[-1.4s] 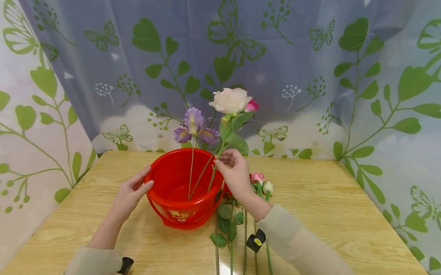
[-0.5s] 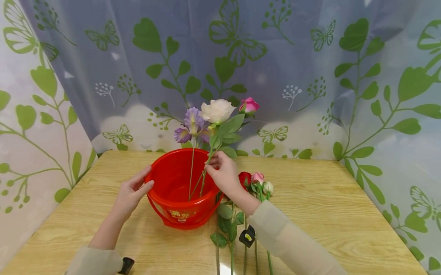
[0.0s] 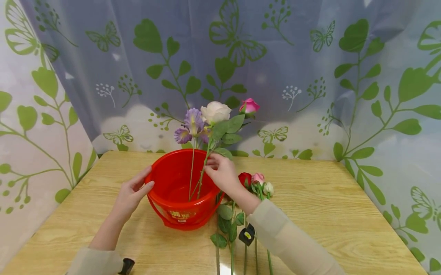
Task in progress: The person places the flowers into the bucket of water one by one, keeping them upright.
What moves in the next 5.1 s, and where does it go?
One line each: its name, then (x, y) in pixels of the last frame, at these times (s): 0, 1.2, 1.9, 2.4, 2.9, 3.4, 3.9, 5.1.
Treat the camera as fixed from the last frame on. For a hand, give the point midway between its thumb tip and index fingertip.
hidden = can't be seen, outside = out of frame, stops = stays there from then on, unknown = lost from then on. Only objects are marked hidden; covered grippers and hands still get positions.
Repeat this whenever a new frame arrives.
white tulip: (267, 199) (267, 199) (267, 199) (267, 199) (267, 199) (266, 220) stops
right hand: (207, 160) (232, 166) (261, 197) (265, 217) (265, 223) (267, 224) (266, 225) (260, 225)

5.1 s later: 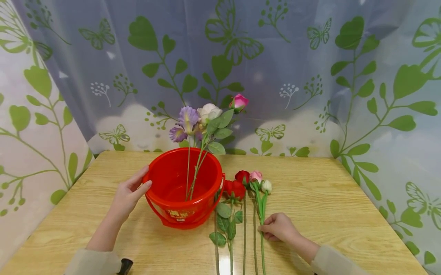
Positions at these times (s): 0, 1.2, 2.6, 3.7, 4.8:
white tulip: (263, 217) (267, 216) (270, 182) (272, 126) (228, 127)
right hand: (259, 223) (263, 223) (265, 192) (259, 137) (221, 142)

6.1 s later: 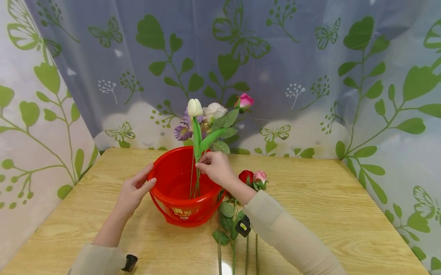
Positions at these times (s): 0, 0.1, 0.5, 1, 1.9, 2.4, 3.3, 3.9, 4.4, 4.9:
white tulip: (197, 147) (196, 148) (195, 149) (194, 150) (186, 156) stops
light pink rose: (259, 187) (259, 187) (259, 187) (259, 187) (259, 187) (259, 187) (259, 187) (259, 187) (259, 187) (256, 214)
right hand: (198, 164) (198, 165) (197, 166) (198, 165) (213, 164) (238, 177) (258, 206) (260, 216) (257, 215) (254, 216)

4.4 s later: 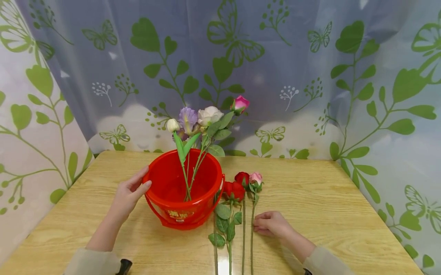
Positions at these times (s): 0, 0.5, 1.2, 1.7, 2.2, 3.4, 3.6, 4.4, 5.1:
light pink rose: (253, 215) (252, 215) (253, 215) (259, 213) (262, 206) (259, 188) (258, 180) (251, 136) (241, 113)
right hand: (253, 216) (250, 217) (251, 217) (256, 214) (258, 208) (255, 190) (254, 184) (245, 148) (231, 124)

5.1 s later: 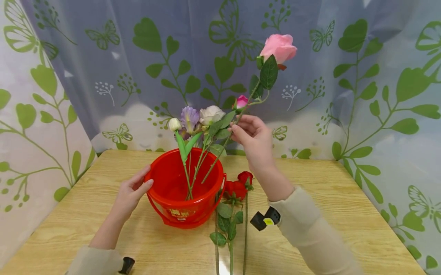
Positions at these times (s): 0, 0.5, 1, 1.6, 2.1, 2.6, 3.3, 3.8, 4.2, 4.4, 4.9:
light pink rose: (243, 112) (212, 133) (192, 146) (181, 153) (180, 155) (179, 156) (172, 158) stops
right hand: (233, 123) (209, 142) (191, 162) (183, 168) (183, 169) (182, 171) (182, 172) (195, 176) (217, 179) (226, 181) (241, 191)

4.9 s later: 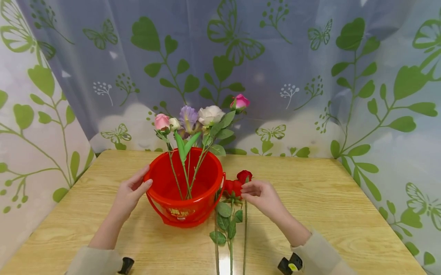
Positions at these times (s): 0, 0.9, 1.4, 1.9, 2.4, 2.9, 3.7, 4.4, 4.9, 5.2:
red rose with bare stem: (246, 215) (246, 215) (246, 215) (245, 214) (248, 211) (256, 200) (262, 175) (267, 138) (265, 123) (250, 125)
right hand: (240, 190) (248, 204) (247, 206) (244, 207) (248, 203) (256, 193) (261, 170) (261, 140) (258, 128) (246, 130)

